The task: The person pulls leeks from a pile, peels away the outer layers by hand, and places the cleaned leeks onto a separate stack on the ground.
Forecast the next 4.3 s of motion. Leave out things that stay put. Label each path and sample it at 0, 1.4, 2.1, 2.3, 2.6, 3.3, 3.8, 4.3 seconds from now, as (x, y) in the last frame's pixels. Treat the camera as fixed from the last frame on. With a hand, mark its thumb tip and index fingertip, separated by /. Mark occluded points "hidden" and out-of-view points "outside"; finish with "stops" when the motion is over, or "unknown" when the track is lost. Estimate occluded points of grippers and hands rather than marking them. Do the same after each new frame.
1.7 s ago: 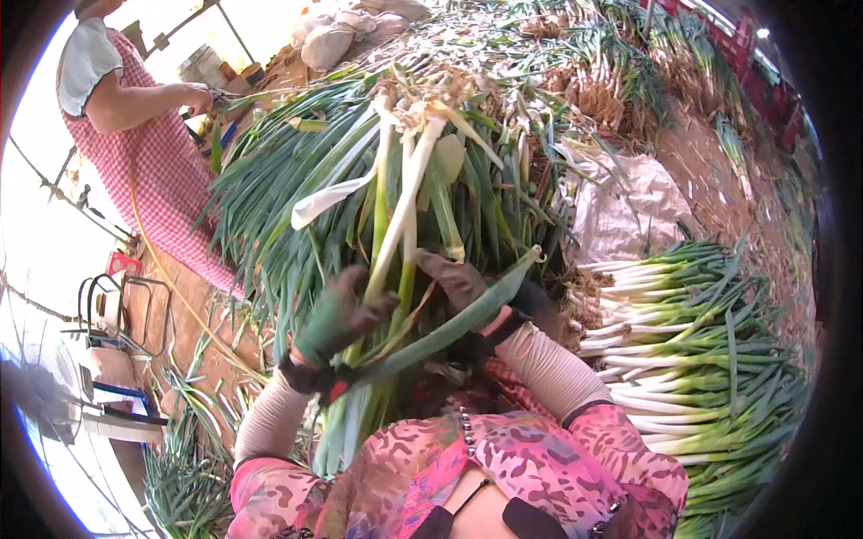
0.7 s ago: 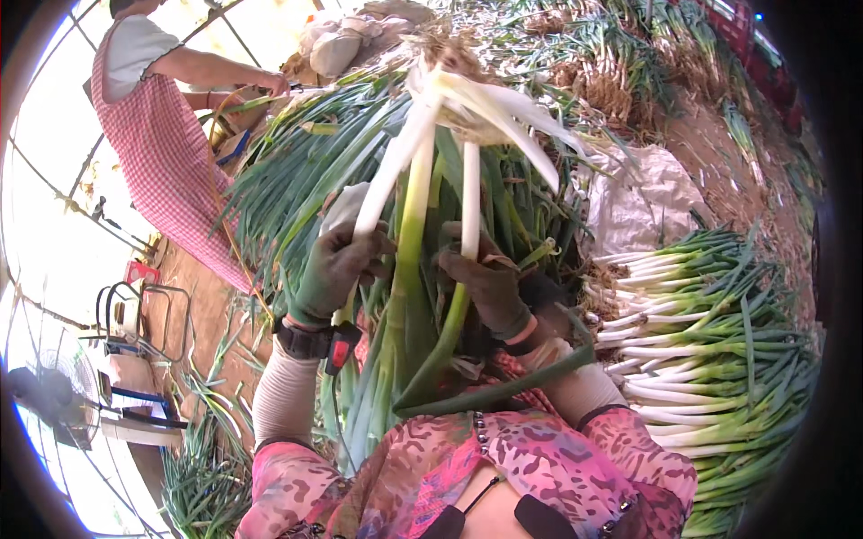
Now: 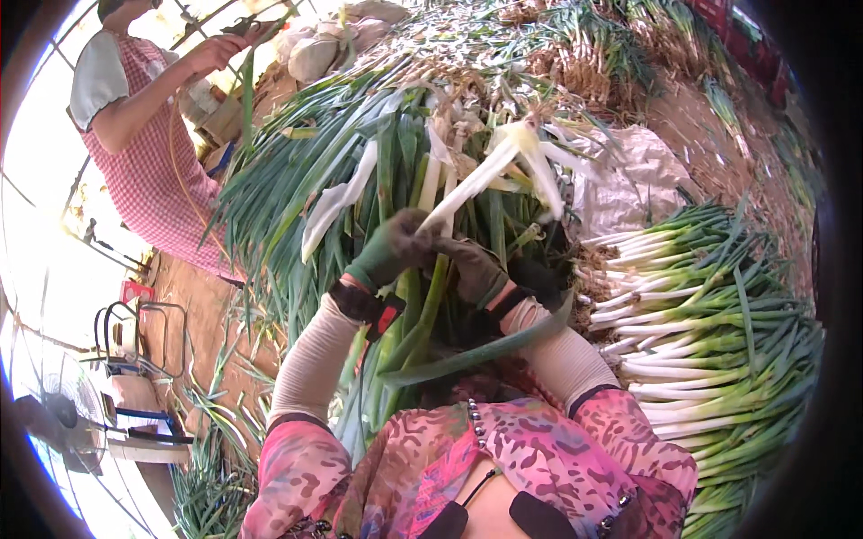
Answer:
bunch of leeks: (425, 249) (400, 238) (399, 276) (394, 282) (398, 262) (410, 270) (428, 275) (423, 276)
leek peelings: hidden (527, 178) (540, 158) (686, 126) (633, 170) (588, 163) (531, 181) (517, 230)
left hand: (427, 217)/(426, 218) (417, 259)/(420, 245) (422, 315)/(417, 288) (392, 329)/(389, 303) (411, 306)/(405, 287) (423, 315)/(420, 292) (437, 320)/(438, 292) (436, 301)/(430, 283)
right hand: (438, 247)/(423, 243) (491, 248)/(503, 208) (557, 104)/(556, 97) (683, 127)/(684, 125) (626, 165)/(619, 153) (576, 172)/(567, 163) (528, 167)/(522, 156) (518, 226)/(502, 206)

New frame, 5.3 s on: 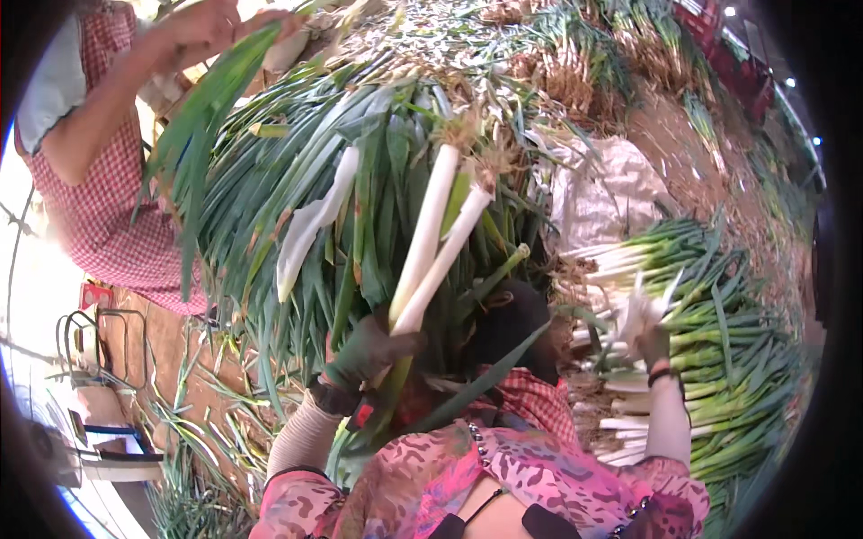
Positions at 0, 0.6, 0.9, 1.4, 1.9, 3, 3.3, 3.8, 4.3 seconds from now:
bunch of leeks: (409, 307) (441, 301) (439, 296) (564, 296) hidden hidden hidden hidden hidden
bunch of leeks: hidden hidden hidden hidden hidden hidden (350, 83) (366, 105) (418, 261)
leek peelings: (636, 317) outside hidden hidden hidden hidden hidden hidden hidden
left hand: (421, 341)/(412, 321) (456, 337)/(451, 315) (450, 340)/(447, 316) (515, 345)/(526, 277) (413, 278)/(419, 247) (368, 140)/(377, 116) (365, 93)/(349, 81) (346, 132)/(331, 124) (368, 356)/(350, 324)
right hand: (637, 337)/(642, 332) (599, 26)/(591, 15) (484, 214)/(450, 171) (623, 228)/(620, 206) unknown

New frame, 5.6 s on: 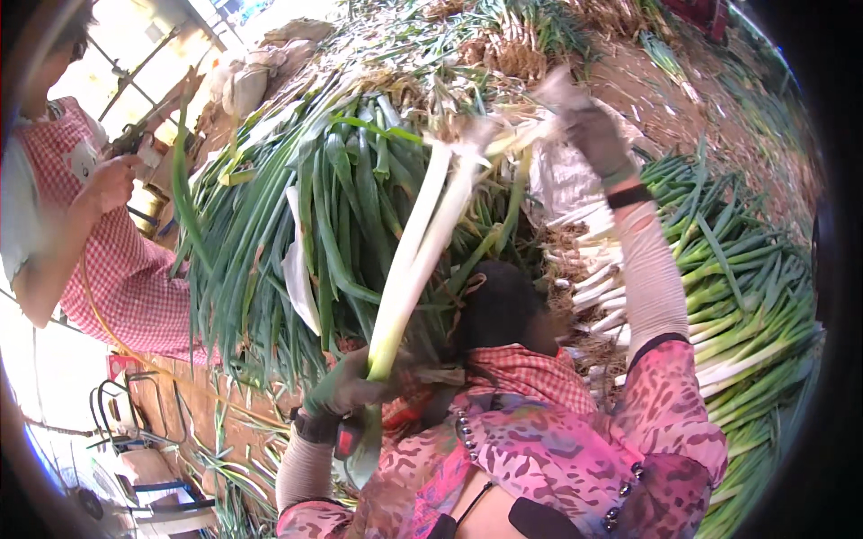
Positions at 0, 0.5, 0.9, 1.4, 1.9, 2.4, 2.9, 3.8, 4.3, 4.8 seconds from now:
bunch of leeks: (398, 303) (390, 312) (404, 302) (511, 294) (700, 230) (657, 257) (650, 271) hidden hidden hidden
bunch of leeks: hidden hidden hidden hidden hidden hidden hidden (261, 176) (345, 317) (359, 318)
leek peelings: (539, 121) (588, 333) hidden hidden hidden hidden hidden hidden hidden hidden
left hand: (392, 390)/(401, 358) (396, 363)/(396, 346) (419, 354)/(414, 343) (448, 342)/(452, 306) (309, 267)/(315, 249) (366, 301)/(366, 288) (277, 194)/(275, 173) (254, 228)/(246, 211) (366, 438)/(341, 406) (317, 257)/(317, 253)
right hand: (569, 123)/(552, 113) (582, 357)/(587, 346) (422, 55)/(403, 16) (520, 290)/(520, 283) (693, 229)/(688, 225) (651, 253)/(644, 258) (645, 267)/(649, 270) (564, 279)/(559, 270) (368, 313)/(350, 294) (375, 344)/(368, 310)

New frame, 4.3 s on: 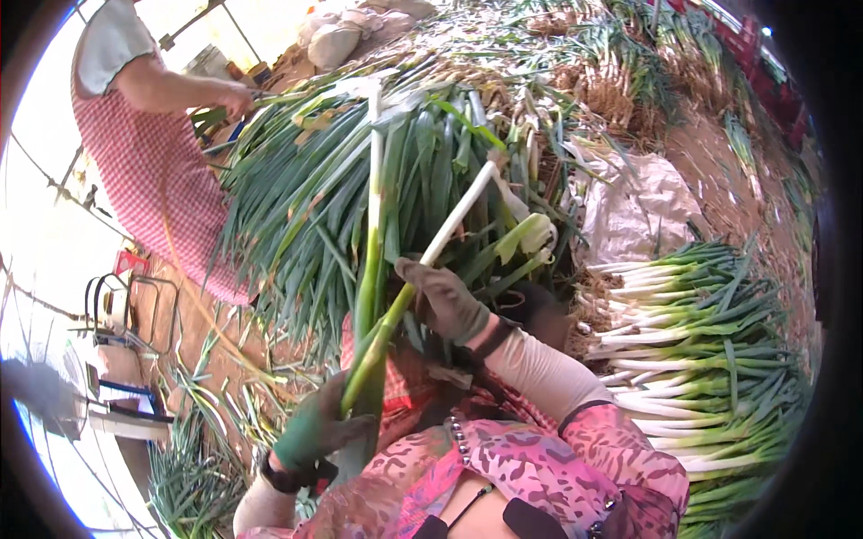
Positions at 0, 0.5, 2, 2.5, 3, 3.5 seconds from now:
bunch of leeks: (388, 290) (402, 296) (394, 310) (408, 308) (406, 287) (428, 296)
leek peelings: hidden hidden (641, 191) (498, 293) (663, 292) (597, 117)
left hand: (364, 411)/(351, 372) (382, 223)/(380, 220) (385, 370)/(396, 338) (410, 348)/(423, 314) (404, 329)/(408, 305) (432, 336)/(434, 306)
right hand: (413, 294)/(402, 270) (411, 325)/(414, 291) (661, 173)/(656, 160) (499, 291)/(500, 277) (648, 323)/(654, 322) (624, 146)/(636, 117)

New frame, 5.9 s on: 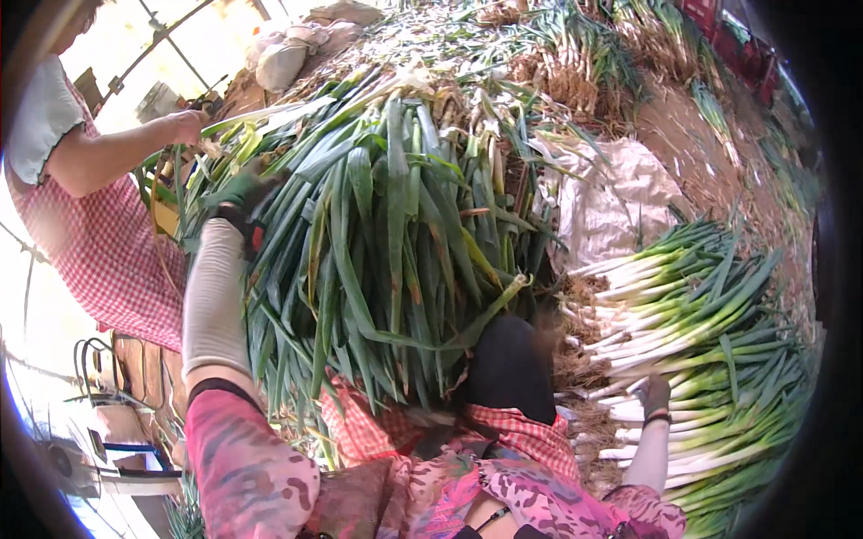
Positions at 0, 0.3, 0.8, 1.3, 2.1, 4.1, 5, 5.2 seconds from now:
leek: hidden (318, 166) (293, 243) (291, 258) (270, 221) (263, 191) (263, 229) (235, 298)
leek: hidden hidden hidden hidden hidden (325, 142) (291, 210) (278, 272)
left hand: (282, 179)/(266, 160) (329, 167)/(310, 161) (287, 319)/(271, 308) (316, 258)/(310, 252) (278, 241)/(285, 217) (275, 204)/(274, 200) (284, 237)/(282, 241) (264, 311)/(267, 296)
right hand: (648, 377)/(648, 383) (636, 399)/(638, 403) (550, 330)/(543, 322) (544, 362)/(541, 354) (576, 371)/(575, 365) (568, 374)/(563, 382) (577, 363)/(569, 372) (555, 346)/(544, 353)

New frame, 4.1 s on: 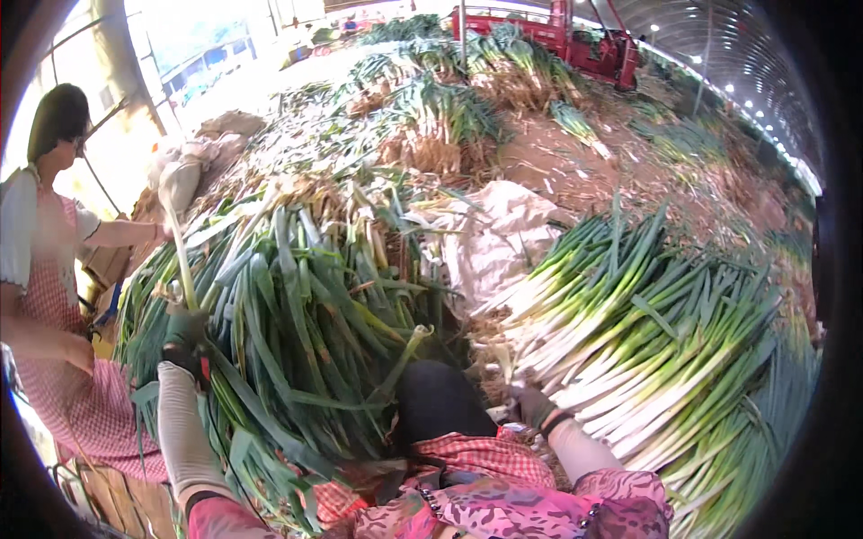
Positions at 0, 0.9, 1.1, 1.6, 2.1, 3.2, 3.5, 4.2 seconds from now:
leek: (190, 299) (196, 330) (185, 383) (170, 475) (95, 366) (306, 399) (296, 417) (355, 410)
leek: (232, 249) (215, 311) (213, 355) (216, 415) (223, 403) (308, 386) (300, 400) (353, 401)
leek peelings: hidden hidden hidden hidden (278, 346) (304, 315) (488, 211) (494, 312)
left hand: (202, 309)/(200, 307) (214, 334)/(214, 339) (209, 389)/(209, 379) (225, 481)/(199, 441) (119, 386)/(114, 356) (331, 424)/(319, 398) (324, 435)/(314, 415) (369, 437)/(360, 413)
right hand: (506, 389)/(506, 398) (506, 375)/(503, 386) (466, 364)/(460, 374) (230, 327)/(218, 333) (222, 374)/(218, 372) (329, 337)/(309, 296) (529, 189)/(523, 185) (493, 309)/(492, 295)

